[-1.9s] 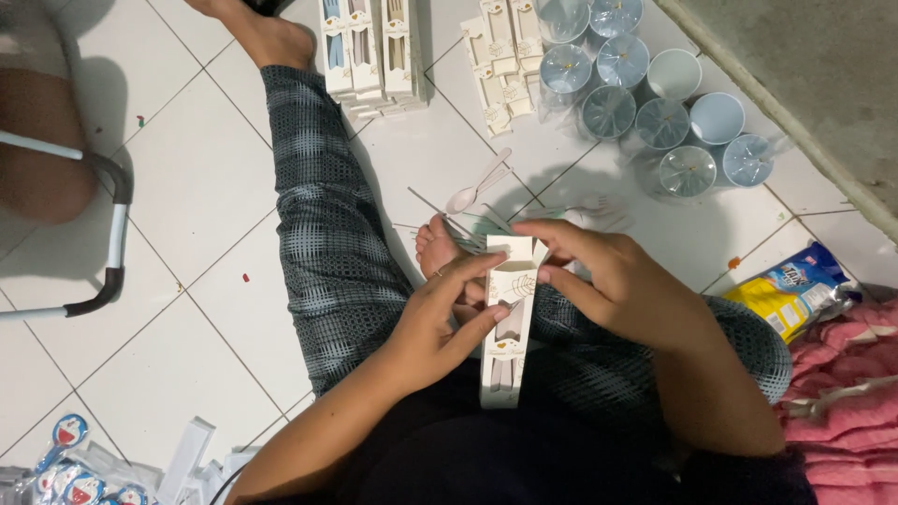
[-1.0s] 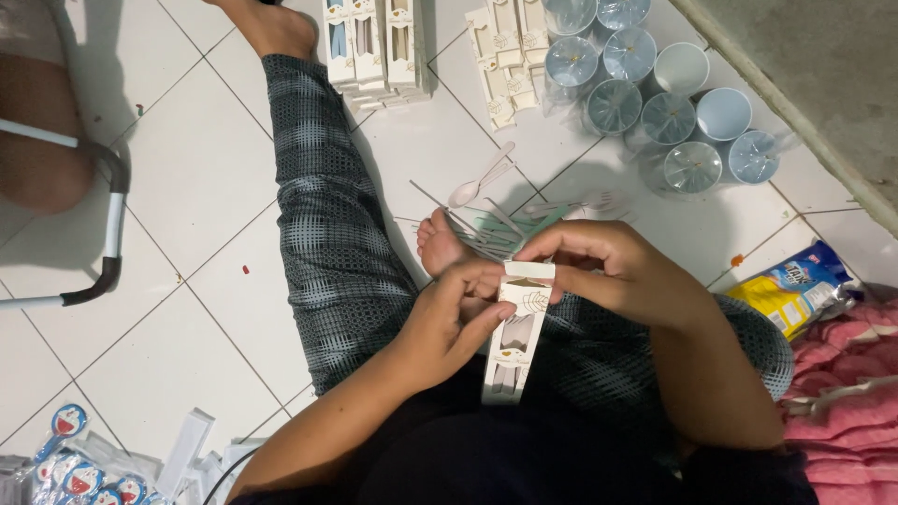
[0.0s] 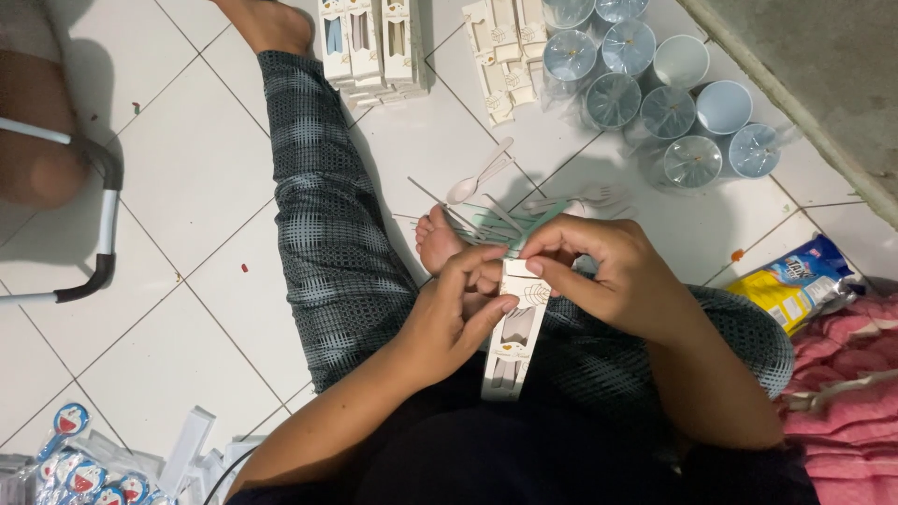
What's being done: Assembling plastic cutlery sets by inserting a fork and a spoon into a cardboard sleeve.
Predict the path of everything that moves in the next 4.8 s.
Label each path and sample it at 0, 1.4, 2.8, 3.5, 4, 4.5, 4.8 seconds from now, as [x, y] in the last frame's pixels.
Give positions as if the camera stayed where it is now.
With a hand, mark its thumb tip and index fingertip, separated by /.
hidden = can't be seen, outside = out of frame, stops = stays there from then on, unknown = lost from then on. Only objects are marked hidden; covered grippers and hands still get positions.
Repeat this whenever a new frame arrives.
left hand: [513, 302]/[502, 247] [519, 307]/[522, 269] [497, 288]/[499, 278] [497, 289]/[502, 272] [491, 255]/[493, 246] [508, 300]/[498, 285] [520, 294]/[525, 272]
right hand: [532, 264]/[519, 256] [535, 273]/[530, 280] [537, 313]/[505, 273] [544, 318]/[510, 271] [522, 281]/[503, 244] [521, 323]/[511, 273] [535, 318]/[534, 264]

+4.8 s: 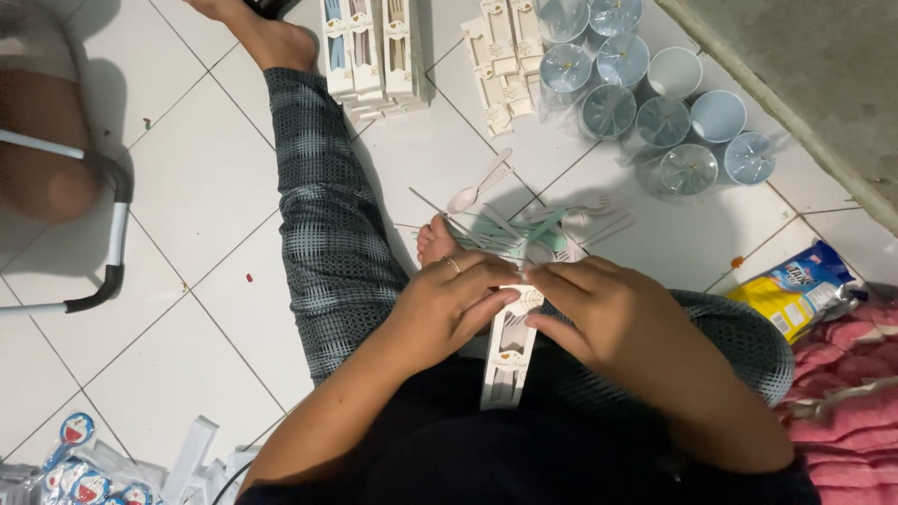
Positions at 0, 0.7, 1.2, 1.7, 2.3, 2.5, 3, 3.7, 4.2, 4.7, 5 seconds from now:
cardboard sleeve with pink cutlery: [509, 349] [505, 348] [505, 349] [526, 329] [493, 264] [452, 198] [401, 65] [406, 44] [396, 41] [397, 32] [394, 33]
left hand: [514, 300]/[519, 278] [510, 298]/[505, 280] [508, 295]/[501, 288] [524, 372]/[524, 344] [480, 308]/[478, 295] [453, 241]/[448, 228] [423, 122]/[412, 112] [422, 92]/[415, 97] [410, 89]/[404, 103] [391, 91]/[402, 99] [418, 108]/[439, 112]
right hand: [530, 323]/[529, 271] [514, 325]/[508, 272] [519, 310]/[511, 274] [558, 245]/[593, 274] [557, 281]/[548, 210] [548, 259]/[546, 195] [559, 234]/[558, 187] [562, 245]/[555, 202] [563, 248]/[554, 208] [564, 247]/[558, 208] [564, 229]/[567, 201]

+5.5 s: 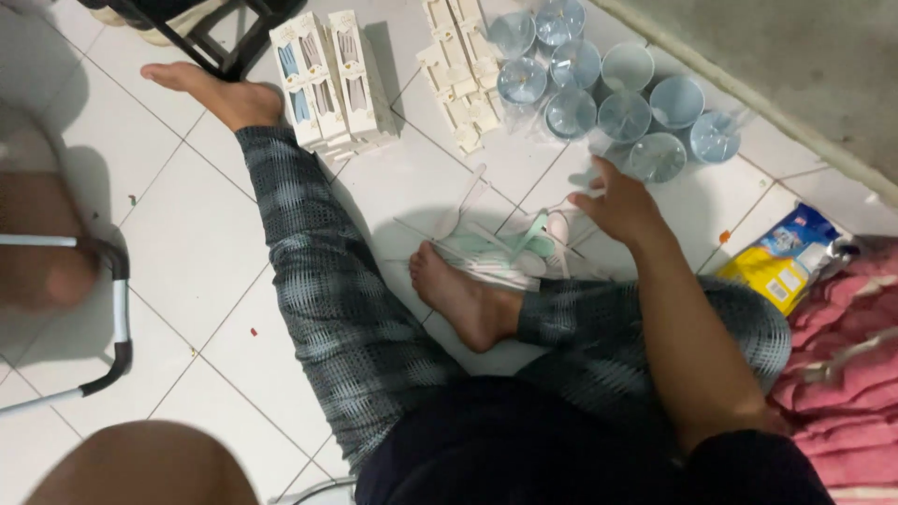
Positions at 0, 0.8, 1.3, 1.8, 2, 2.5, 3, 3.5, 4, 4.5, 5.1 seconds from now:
cream cardboard window sleeve: [449, 38] [449, 38] [449, 38] [449, 38] [449, 38] [434, 35] [427, 78] [436, 77] [427, 57] [428, 62] [427, 82]
empty cream cardboard sleeve: [476, 29] [476, 29] [476, 29] [476, 29] [476, 29] [459, 24] [453, 73] [459, 85] stops
left hand: [213, 90]/[149, 77] [155, 89]/[150, 91] [168, 62]/[145, 71] outside [437, 16]/[421, 5] [484, 50]/[482, 35] [479, 91]/[475, 78] [472, 174]/[428, 136] [459, 165]/[425, 137] [438, 121]/[413, 108] [417, 124]/[409, 114]
right hand: [570, 198]/[592, 158] [539, 233]/[560, 210] [524, 234]/[537, 199] [513, 243]/[513, 209] [512, 245]/[510, 214] [505, 235]/[502, 215] [509, 239]/[504, 215] [507, 233]/[503, 209] [508, 233]/[505, 209] [507, 233]/[504, 209] [512, 216]/[502, 190]

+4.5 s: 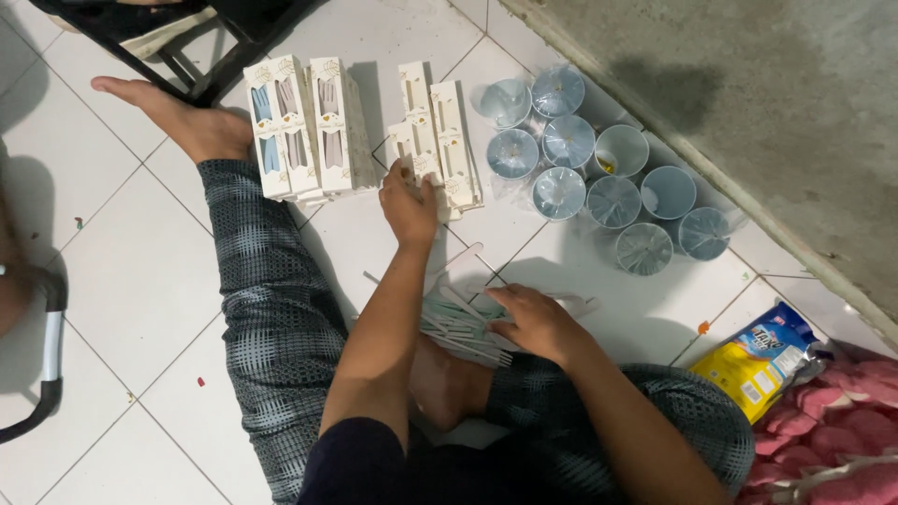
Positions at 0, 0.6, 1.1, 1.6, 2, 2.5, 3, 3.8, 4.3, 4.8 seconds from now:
cream cardboard window sleeve: [420, 122] [412, 173] [493, 299] [430, 393] [446, 492] [437, 482] [342, 419] [262, 381] [274, 375] [283, 377]
left hand: [425, 181]/[400, 164] [398, 209]/[391, 199] [474, 358]/[481, 353] [448, 452]/[440, 449] outside/[436, 433] [462, 485]/[457, 438] [366, 382]/[359, 349] [267, 328]/[299, 313] [275, 322]/[305, 306] [275, 326]/[304, 312]
right hand: [487, 323]/[486, 291] [493, 308]/[486, 274] [504, 281]/[475, 276] [456, 387]/[448, 344] [466, 449]/[445, 421] [480, 402]/[468, 377] [498, 315]/[492, 297] [416, 301]/[405, 280] [502, 312]/[500, 291] [514, 326]/[517, 326]

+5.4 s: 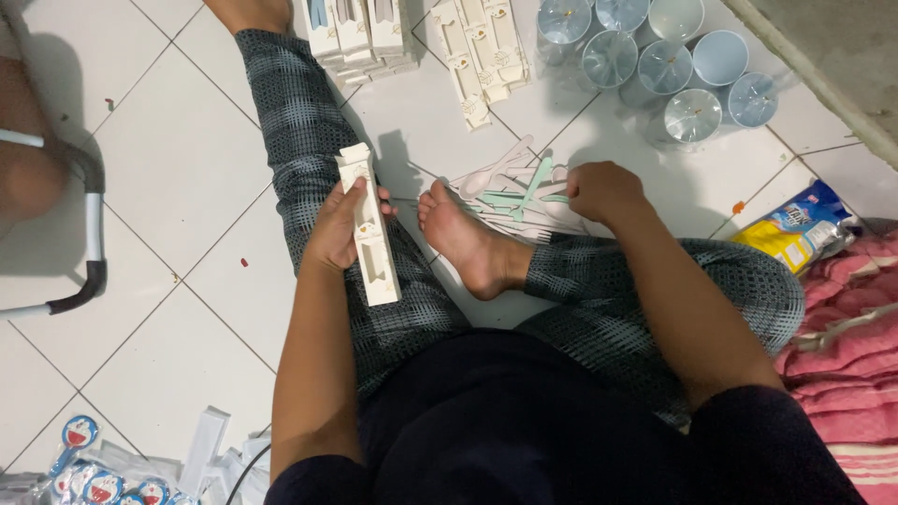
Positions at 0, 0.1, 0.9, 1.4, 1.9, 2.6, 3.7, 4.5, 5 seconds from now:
cream cardboard window sleeve: [368, 227] [371, 227] [457, 244] [462, 246] [457, 253] [468, 254] [450, 249] [450, 252] [475, 254]
mint green plastic spoon: [537, 198] [541, 195] [556, 153] [558, 159] [545, 162] [508, 204] [464, 205] [463, 207] [492, 214]
mint green plastic fork: [535, 184] [535, 184] [535, 184] [535, 184] [535, 184] [535, 184] [506, 162] [534, 161] [607, 122]
left hand: [362, 179]/[373, 179] [367, 178]/[375, 181] [487, 212]/[490, 197] [499, 213]/[498, 205] [493, 216]/[491, 210] [512, 218]/[508, 213] [479, 193]/[482, 192] [479, 195]/[483, 196] [507, 204]/[506, 209]
right hand: [583, 197]/[576, 202] [589, 191]/[585, 198] [618, 114]/[613, 107] [613, 112]/[605, 110] [599, 120]/[589, 123] [529, 174]/[516, 174] [499, 201]/[503, 207] [550, 175]/[553, 167] [590, 115]/[553, 120]

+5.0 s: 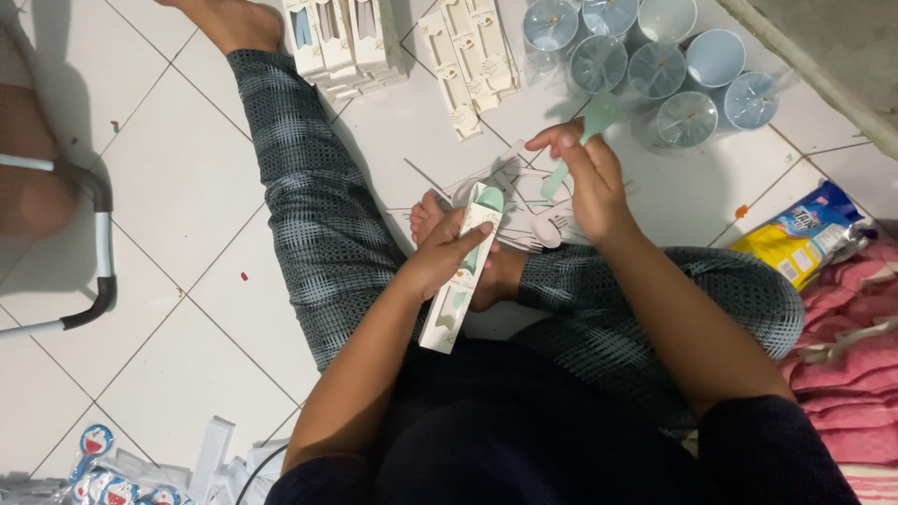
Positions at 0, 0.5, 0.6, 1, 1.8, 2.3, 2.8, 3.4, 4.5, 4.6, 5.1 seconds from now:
cream cardboard window sleeve: [462, 272] [473, 275] [476, 277] [484, 282] [484, 286] [486, 287] [482, 288] [486, 293] [447, 289] stops
mint green plastic spoon: [478, 231] [490, 236] [493, 238] [499, 256] [505, 245] hidden hidden hidden hidden hidden hidden
mint green plastic fork: [577, 146] [551, 154] [545, 153] [524, 172] [509, 208] [503, 233] [494, 258] [494, 286] [450, 282] stops
left hand: [492, 222]/[493, 225] [512, 220]/[512, 222] [511, 220]/[512, 224] [516, 227]/[518, 229] [520, 233]/[523, 238] [520, 237]/[520, 240] [516, 234]/[517, 238] [521, 245]/[522, 243] [451, 242]/[460, 242] [453, 242]/[462, 241] [452, 247]/[459, 249]
right hand: [566, 135]/[530, 139] [528, 154]/[517, 152] [511, 166]/[500, 160] [505, 205]/[496, 171] [526, 170]/[520, 157] [515, 191]/[509, 179] [512, 210]/[501, 207] [506, 243]/[495, 217] [545, 203]/[545, 202] [544, 205]/[545, 204] [547, 211]/[548, 210]

